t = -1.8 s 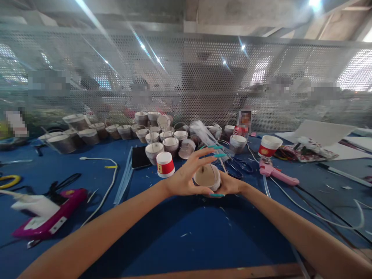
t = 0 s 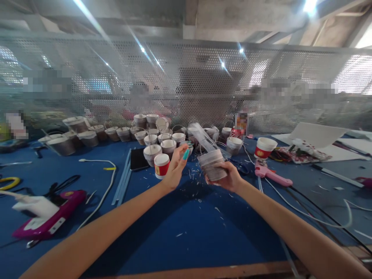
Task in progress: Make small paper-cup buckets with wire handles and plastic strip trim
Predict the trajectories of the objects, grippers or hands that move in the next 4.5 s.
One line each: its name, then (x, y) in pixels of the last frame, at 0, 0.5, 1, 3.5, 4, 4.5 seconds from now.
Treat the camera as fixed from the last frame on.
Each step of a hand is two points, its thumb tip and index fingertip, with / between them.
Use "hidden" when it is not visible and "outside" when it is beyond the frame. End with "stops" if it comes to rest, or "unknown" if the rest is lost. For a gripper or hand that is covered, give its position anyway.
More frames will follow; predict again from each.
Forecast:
gray strip-wrapped paper cup bucket: (213, 166) (212, 163) (211, 127) (179, 119) stops
left hand: (186, 156)/(187, 144) (207, 179)/(204, 136) (212, 149)/(220, 110) (183, 116)/(177, 109) unknown
right hand: (216, 165)/(206, 167) (218, 176)/(205, 163) (209, 155)/(198, 141) (231, 142)/(225, 136) (235, 140)/(226, 136) (237, 139)/(228, 135)

